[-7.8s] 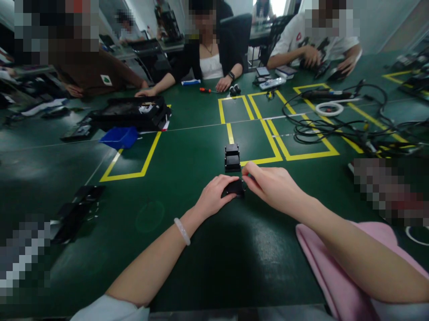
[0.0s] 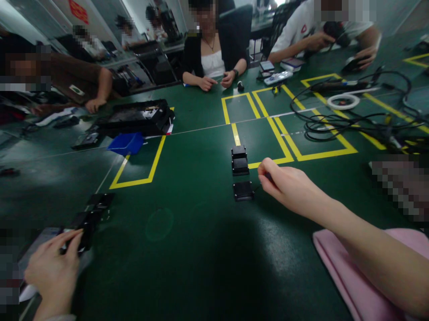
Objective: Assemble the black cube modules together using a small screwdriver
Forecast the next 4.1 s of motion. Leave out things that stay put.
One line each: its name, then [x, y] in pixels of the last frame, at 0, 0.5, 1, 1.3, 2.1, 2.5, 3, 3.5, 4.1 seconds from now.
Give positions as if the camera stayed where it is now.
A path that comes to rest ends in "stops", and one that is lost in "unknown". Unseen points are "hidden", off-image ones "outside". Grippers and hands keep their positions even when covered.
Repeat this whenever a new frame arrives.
small screwdriver: [259, 177] [259, 176] [256, 179] [258, 176] [254, 180] [252, 182] [254, 182] stops

